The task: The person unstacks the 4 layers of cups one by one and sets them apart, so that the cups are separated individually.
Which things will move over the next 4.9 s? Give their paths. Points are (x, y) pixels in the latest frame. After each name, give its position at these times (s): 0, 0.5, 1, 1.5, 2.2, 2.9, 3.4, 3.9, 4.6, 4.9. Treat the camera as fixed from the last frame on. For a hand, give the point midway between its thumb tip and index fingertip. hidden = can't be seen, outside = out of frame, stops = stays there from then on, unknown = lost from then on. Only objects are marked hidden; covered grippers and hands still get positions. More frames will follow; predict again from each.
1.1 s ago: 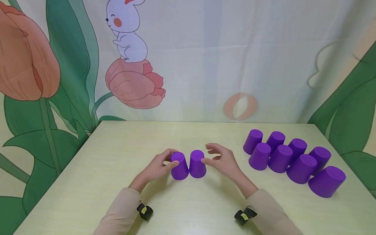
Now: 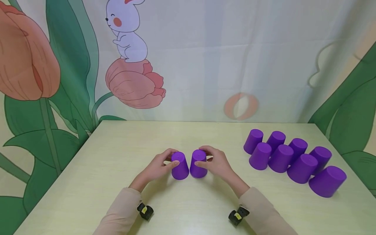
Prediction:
purple plastic cup: (180, 166) (180, 166) (180, 166) (180, 165) (179, 166) (180, 166) (180, 166) (185, 166) (209, 162) (221, 162)
purple plastic cup: (199, 164) (200, 165) (206, 166) (215, 166) (233, 168) (249, 169) (266, 169) (280, 172) (295, 176) (300, 178)
left hand: (180, 154) (181, 154) (181, 154) (181, 154) (181, 154) (181, 154) (181, 154) (186, 154) (208, 152) (220, 152)
right hand: (196, 153) (198, 154) (204, 155) (213, 155) (229, 157) (245, 156) (261, 156) (276, 158) (290, 163) (294, 165)

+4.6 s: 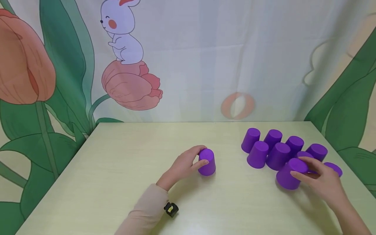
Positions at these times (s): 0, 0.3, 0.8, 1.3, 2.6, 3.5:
purple plastic cup: (207, 162) (218, 162) (241, 165) (260, 171) (280, 172) (277, 172)
purple plastic cup: (292, 174) (296, 175) (300, 180) (299, 182) stops
left hand: (206, 152) (217, 152) (238, 156) (257, 160) (276, 157) (260, 149)
right hand: (286, 161) (291, 163) (294, 165) (295, 169) (296, 169) (288, 156)

